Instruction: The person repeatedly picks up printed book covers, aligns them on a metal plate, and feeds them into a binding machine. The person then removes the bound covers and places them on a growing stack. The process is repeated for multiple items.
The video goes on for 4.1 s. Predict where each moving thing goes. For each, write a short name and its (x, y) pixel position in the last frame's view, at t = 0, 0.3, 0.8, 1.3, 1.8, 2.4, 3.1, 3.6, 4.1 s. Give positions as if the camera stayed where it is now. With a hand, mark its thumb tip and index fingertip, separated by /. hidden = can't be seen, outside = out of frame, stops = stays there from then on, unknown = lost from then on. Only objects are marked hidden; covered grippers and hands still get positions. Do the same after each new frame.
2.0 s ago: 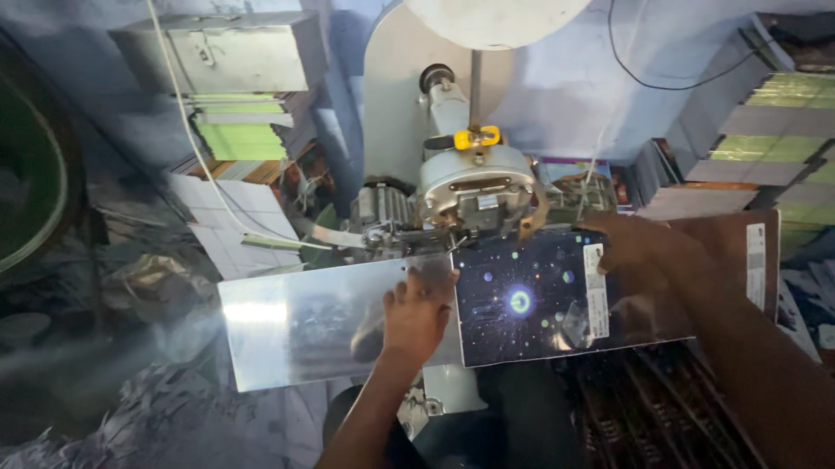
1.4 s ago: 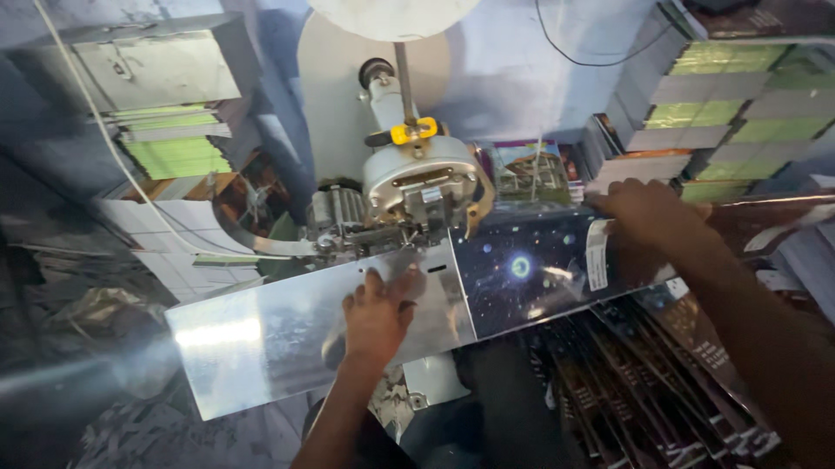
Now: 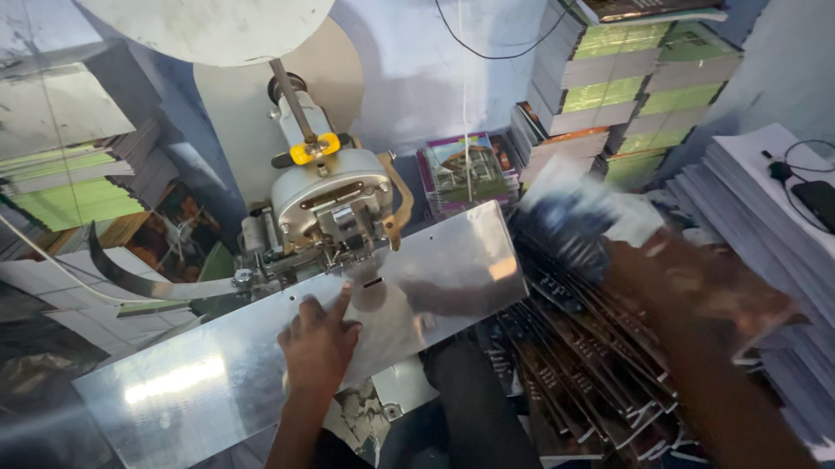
long notebook with blue and reddish-brown cover: (652, 258) (642, 267) (507, 275) stops
left hand: (359, 329)/(346, 287) (361, 330)/(347, 287) (343, 327)/(335, 296) (288, 343)/(288, 334) (229, 388)/(215, 361) (149, 447)/(117, 420) outside outside outside
right hand: (610, 275)/(606, 249) (557, 251)/(563, 211) (461, 277)/(457, 237) (343, 339)/(326, 307) (261, 346)/(232, 317) (233, 344)/(219, 301) (230, 345)/(213, 302) (230, 344)/(213, 302) (199, 418)/(180, 379)

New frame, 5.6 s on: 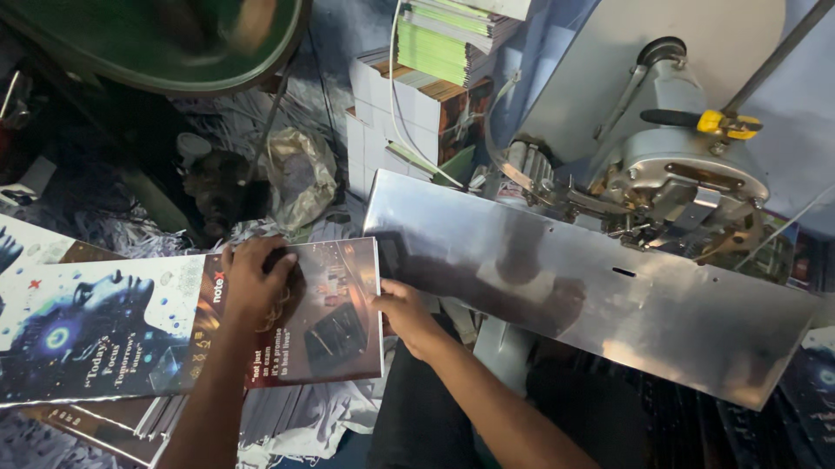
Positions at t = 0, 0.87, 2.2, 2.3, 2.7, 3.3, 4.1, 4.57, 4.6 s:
long notebook with blue and reddish-brown cover: (193, 323) (191, 330) (259, 324) (267, 326) (300, 308) (296, 284) (296, 268) (314, 259) (315, 262)
left hand: (293, 261)/(285, 249) (271, 267)/(261, 255) (322, 259)/(315, 251) (303, 259)/(292, 260) (192, 268)/(167, 277) (95, 292)/(125, 300) (80, 262)/(66, 247) (107, 199)/(97, 176) (109, 196)/(99, 173)
right hand: (371, 299)/(361, 289) (358, 351)/(350, 342) (433, 332)/(421, 316) (446, 324)/(433, 315) (484, 305)/(471, 306) (490, 289)/(475, 291) (554, 228)/(510, 242) (552, 272)/(544, 290) (554, 275)/(543, 289)

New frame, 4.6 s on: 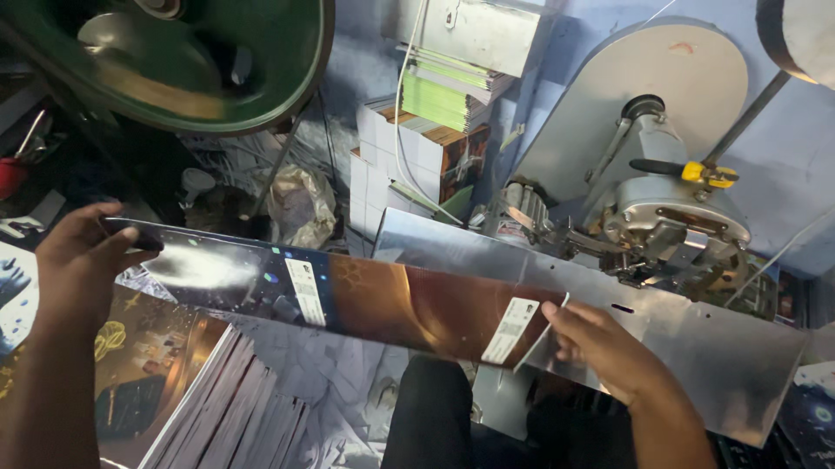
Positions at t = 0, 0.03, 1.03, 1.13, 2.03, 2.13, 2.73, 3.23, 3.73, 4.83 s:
long notebook with blue and reddish-brown cover: (333, 293) (333, 296) (275, 228) (273, 218) (382, 248) (388, 255) (427, 280) (464, 291) (475, 294) (503, 306)
left hand: (132, 233)/(124, 211) (134, 231)/(126, 209) (62, 140)/(48, 119) (61, 125)/(47, 103) (265, 168)/(261, 153) (278, 177)/(274, 163) (318, 204)/(318, 187) (350, 213)/(349, 194) (359, 214)/(358, 197) (384, 223)/(384, 205)
right hand: (553, 307)/(545, 324) (555, 310)/(544, 323) (488, 322)/(475, 311) (481, 307)/(472, 302) (538, 267)/(530, 277) (543, 269)/(542, 286) (588, 287)/(598, 306) (633, 300)/(647, 325) (642, 309)/(655, 287) (678, 326)/(692, 309)

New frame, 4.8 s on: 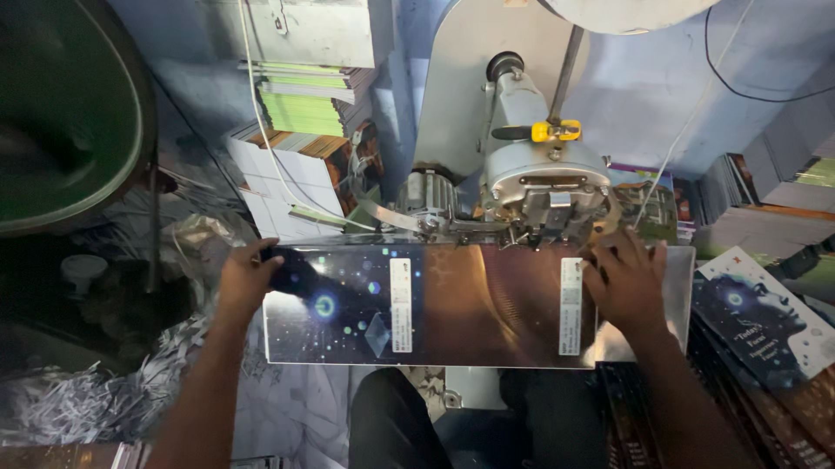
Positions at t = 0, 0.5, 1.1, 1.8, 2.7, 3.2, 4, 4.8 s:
long notebook with blue and reddish-brown cover: (424, 305) (455, 302) (486, 302) (514, 302) (553, 302) (557, 303) (608, 303) (649, 302)
left hand: (280, 261)/(275, 241) (309, 260)/(302, 238) (338, 260)/(316, 239) (363, 260)/(346, 239) (397, 268)/(385, 248) (402, 267)/(389, 259) (447, 273)/(434, 264) (481, 274)/(472, 259)
right hand: (586, 269)/(595, 248) (618, 265)/(623, 236) (561, 264)/(562, 244) (577, 267)/(584, 248) (555, 266)/(569, 233) (554, 264)/(571, 225) (570, 267)/(584, 236) (541, 272)/(554, 243)

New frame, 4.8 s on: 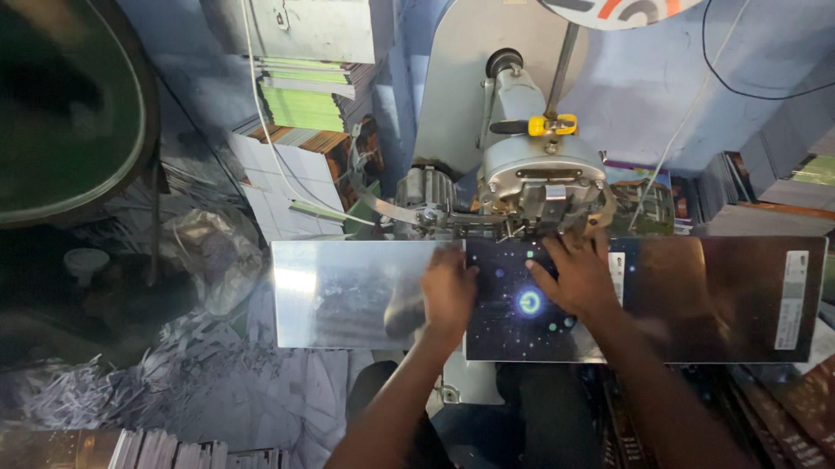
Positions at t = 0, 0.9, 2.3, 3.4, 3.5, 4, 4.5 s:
long notebook with blue and reddish-brown cover: (639, 297) (667, 295) (749, 313) outside outside outside outside
left hand: (473, 269)/(465, 254) (495, 280)/(502, 257) (507, 294)/(517, 256) (512, 298)/(519, 258) stops
right hand: (534, 267)/(547, 238) (556, 265)/(575, 243) (734, 291)/(722, 252) outside outside outside (755, 318)/(794, 279)

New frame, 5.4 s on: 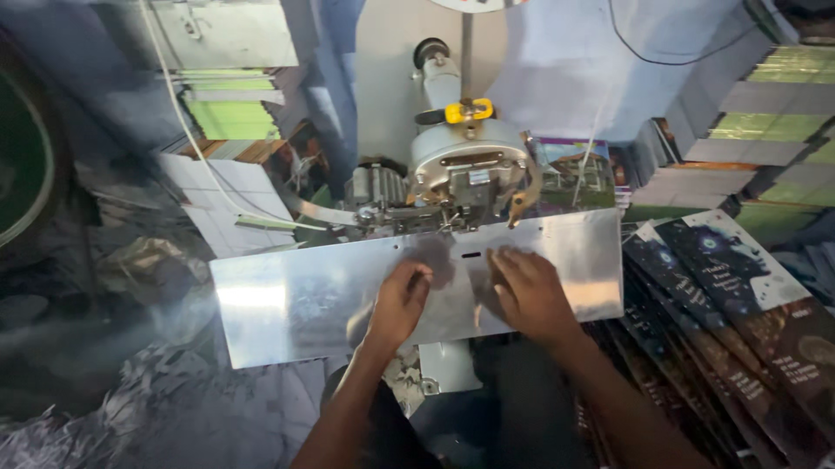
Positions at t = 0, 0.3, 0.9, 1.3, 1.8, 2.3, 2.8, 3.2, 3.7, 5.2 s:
left hand: (425, 279)/(427, 275) (377, 283)/(385, 280) (331, 293)/(332, 290) (314, 296)/(301, 270) (226, 345)/(190, 310) (148, 427)/(88, 398) outside outside outside (177, 398)/(162, 384)
right hand: (499, 290)/(498, 255) (427, 298)/(418, 268) (347, 282)/(330, 245) (332, 284)/(333, 241) (327, 282)/(332, 243) (327, 284)/(333, 244) (331, 285)/(336, 242) (329, 285)/(335, 244) (325, 286)/(332, 244) (240, 418)/(235, 411)

